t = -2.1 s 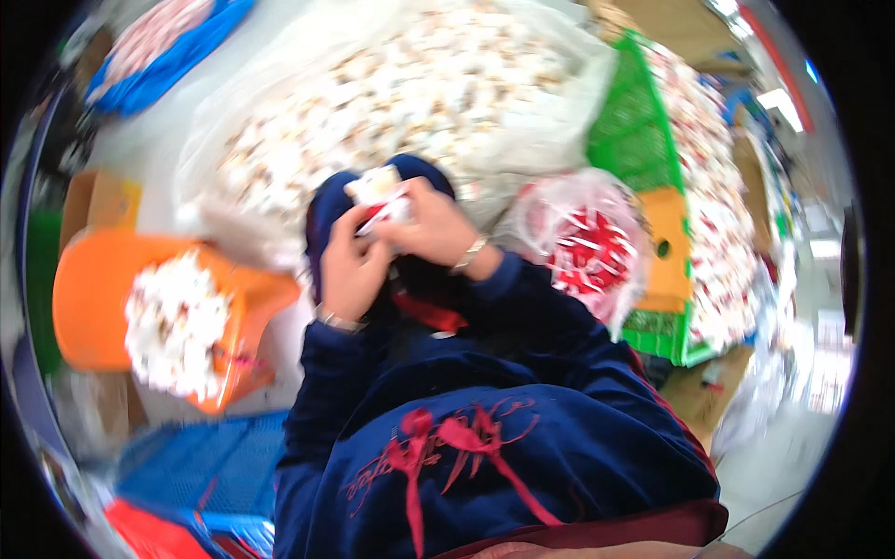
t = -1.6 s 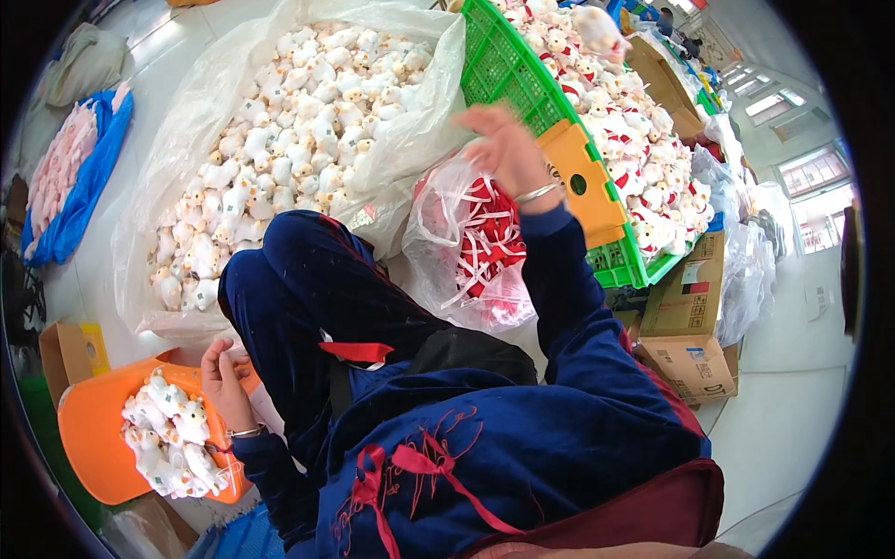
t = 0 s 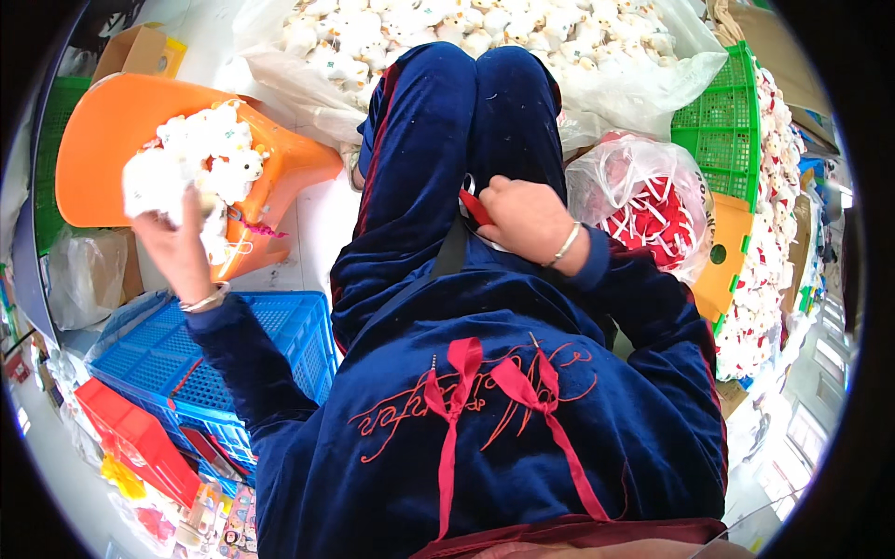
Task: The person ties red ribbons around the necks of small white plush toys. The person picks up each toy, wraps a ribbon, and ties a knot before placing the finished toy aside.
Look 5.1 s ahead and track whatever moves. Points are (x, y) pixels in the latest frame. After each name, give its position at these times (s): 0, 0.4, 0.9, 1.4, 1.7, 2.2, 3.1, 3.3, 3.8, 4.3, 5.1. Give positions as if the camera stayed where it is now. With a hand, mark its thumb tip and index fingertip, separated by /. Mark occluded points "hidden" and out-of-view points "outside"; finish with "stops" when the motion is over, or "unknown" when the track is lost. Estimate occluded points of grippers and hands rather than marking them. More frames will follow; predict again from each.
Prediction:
small white plush toy: (158, 184) (449, 207) (500, 220) (496, 221) (496, 221) (496, 221) (499, 259) (520, 231) (515, 206) (490, 153) (483, 153)
red ribbon with white ties: (475, 208) (584, 143) (517, 145) (501, 155) (541, 155) (514, 149) (483, 204) (491, 200) (457, 208) (517, 147) (513, 140)
left hand: (186, 193)/(156, 187) (432, 209)/(448, 191) (497, 175)/(495, 155) (491, 150)/(496, 138) (513, 165)/(517, 151) (486, 146)/(493, 139) (463, 189)/(465, 183) (473, 203)/(477, 192) (479, 221)/(482, 197) (502, 162)/(489, 145) (478, 159)/(484, 135)
right hand: (490, 218)/(496, 207) (583, 127)/(578, 132) (527, 152)/(520, 151) (504, 172)/(498, 165) (566, 128)/(553, 89) (545, 158)/(547, 153) (488, 274)/(457, 228) (499, 244)/(495, 179) (505, 228)/(500, 189) (507, 157)/(494, 130) (526, 149)/(529, 145)

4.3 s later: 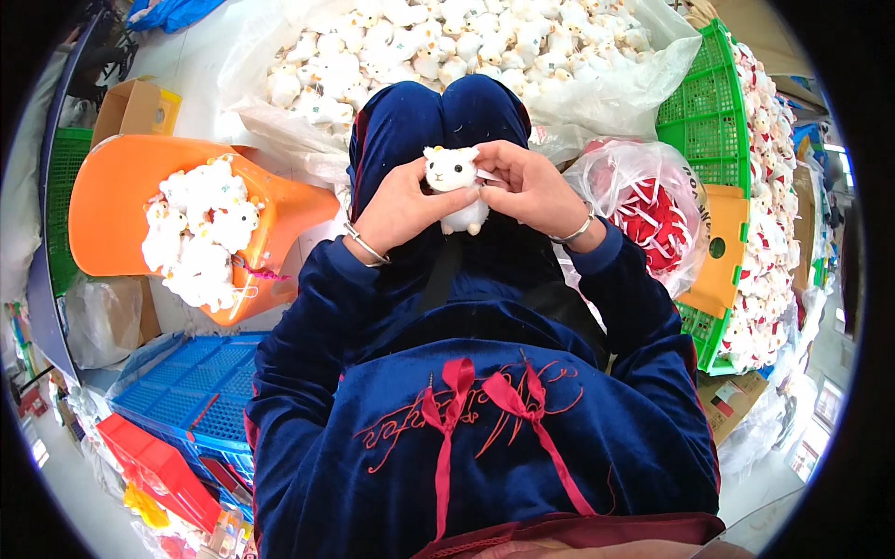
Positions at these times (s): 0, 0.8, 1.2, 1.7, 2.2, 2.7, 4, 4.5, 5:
small white plush toy: (456, 187) (446, 190) (444, 191) (436, 194) (450, 185) (449, 182) (454, 192) (456, 187) (448, 187)
red ribbon with white ties: (484, 176) (477, 171) (476, 183) (407, 200) (425, 197) (452, 179) (459, 194) (470, 183) (444, 224)
left hand: (472, 193)/(462, 176) (446, 194)/(452, 168) (463, 183)/(427, 187) (438, 211)/(408, 209) (446, 203)/(421, 202) (444, 192)/(434, 190) (460, 201)/(448, 196) (449, 192)/(446, 187) (454, 225)/(449, 216)
right hand: (476, 187)/(463, 161) (494, 177)/(498, 171) (471, 189)/(470, 185) (457, 189)/(460, 189) (471, 187)/(472, 186) (466, 179)/(471, 176) (468, 192)/(456, 168) (489, 190)/(489, 187) (467, 236)/(468, 229)

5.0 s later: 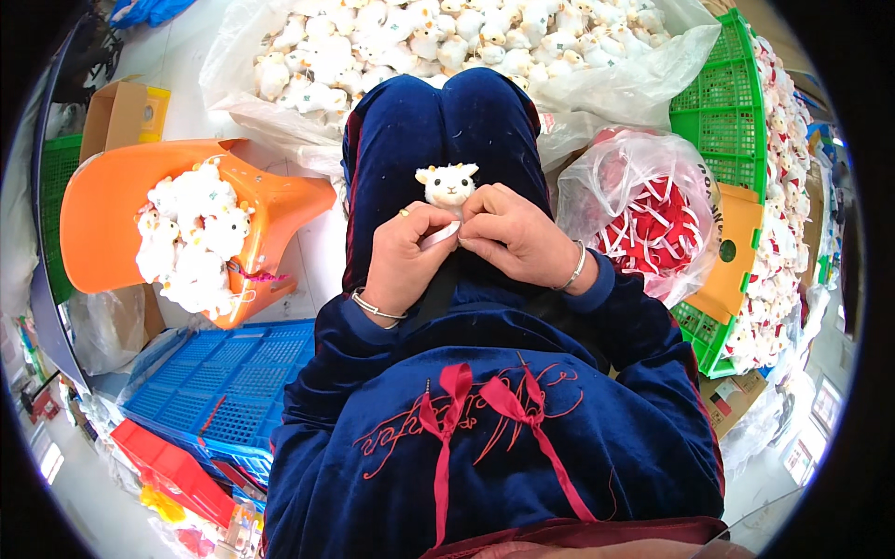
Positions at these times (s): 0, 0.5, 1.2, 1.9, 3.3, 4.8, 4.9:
red ribbon with white ties: (443, 232) (459, 183) (467, 183) (454, 174) (440, 196) (456, 181) (455, 181)
left hand: (455, 231)/(450, 222) (465, 192)/(464, 190) (467, 186)/(469, 182) (459, 187)/(462, 186) (391, 187)/(375, 161) (446, 182)/(439, 179) (443, 183)/(438, 179)
right hand: (468, 246)/(470, 240) (465, 191)/(468, 183) (442, 139)/(430, 146) (473, 169)/(471, 165) (465, 196)/(464, 186) (470, 203)/(468, 197) (469, 203)/(465, 196)

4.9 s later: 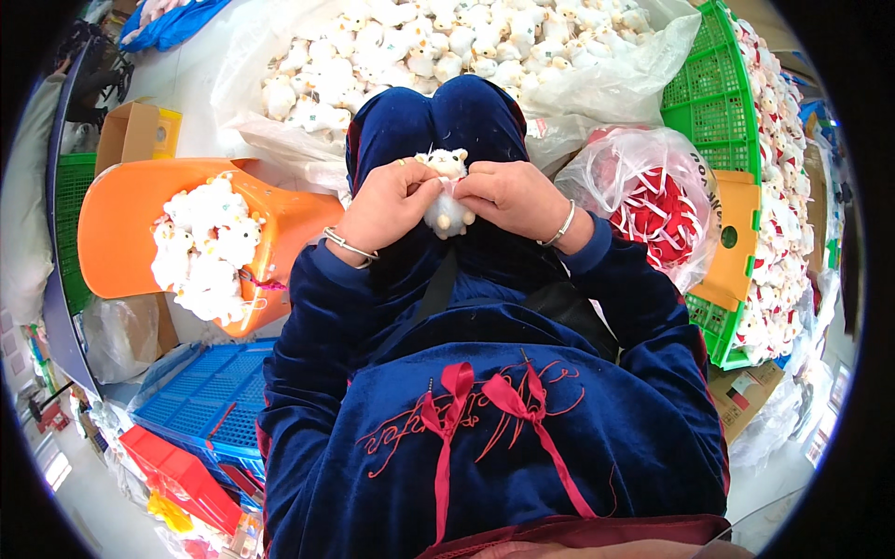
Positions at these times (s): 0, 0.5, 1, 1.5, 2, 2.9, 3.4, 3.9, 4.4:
left hand: (438, 186)/(434, 183) (447, 182)/(436, 180) (445, 186)/(432, 187) (445, 187)/(440, 180) (448, 189)/(442, 181) (433, 217)/(428, 217) (445, 215)/(455, 201) (446, 196)/(457, 179) (451, 192)/(458, 182)
right hand: (463, 202)/(459, 196) (467, 183)/(461, 178) (454, 183)/(445, 182) (463, 175)/(470, 171) (482, 167)/(482, 162) (460, 182)/(484, 175) (456, 188)/(472, 183) (453, 191)/(457, 176) (456, 187)/(460, 181)

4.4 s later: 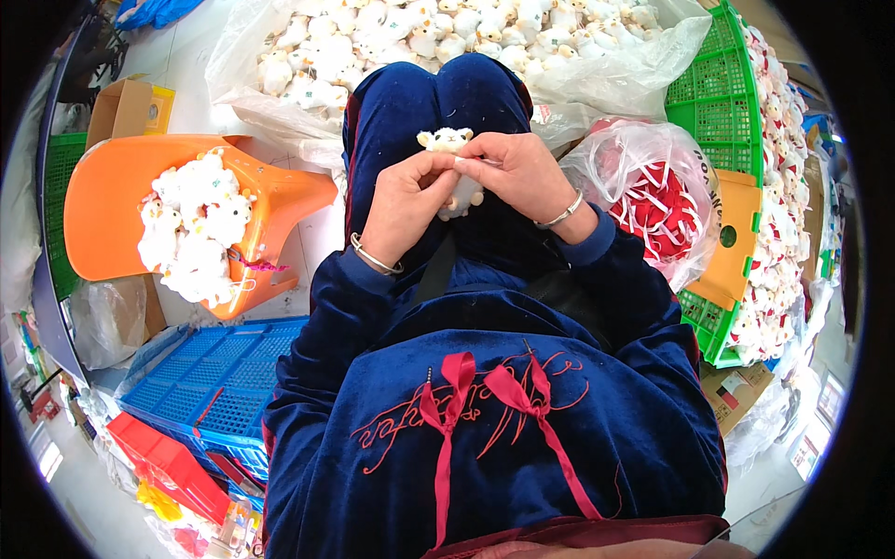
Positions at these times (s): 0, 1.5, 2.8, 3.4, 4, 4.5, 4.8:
right hand: (460, 167)/(463, 161) (502, 201)/(508, 193) (483, 168)/(476, 154) (465, 147)/(471, 148) (469, 162)/(468, 156) stops

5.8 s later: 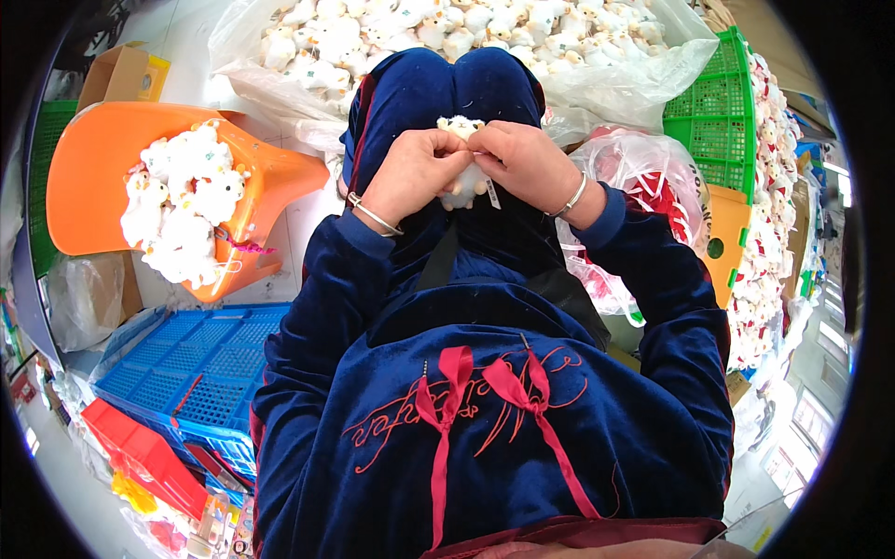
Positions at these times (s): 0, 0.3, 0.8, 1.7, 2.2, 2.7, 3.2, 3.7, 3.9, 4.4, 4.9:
left hand: (473, 155)/(470, 163) (466, 159)/(467, 166) (464, 165)/(468, 165) (461, 166)/(467, 158) (462, 170)/(461, 159) (466, 169)/(456, 165) (439, 163)/(432, 155) (452, 162)/(447, 155) (461, 163)/(460, 154) stops
right hand: (475, 158)/(475, 149) (478, 168)/(478, 160) (478, 168)/(477, 158) (479, 172)/(479, 160) (478, 174)/(481, 162) (481, 169)/(482, 158) (504, 159)/(510, 154) (487, 169)/(484, 156) stops

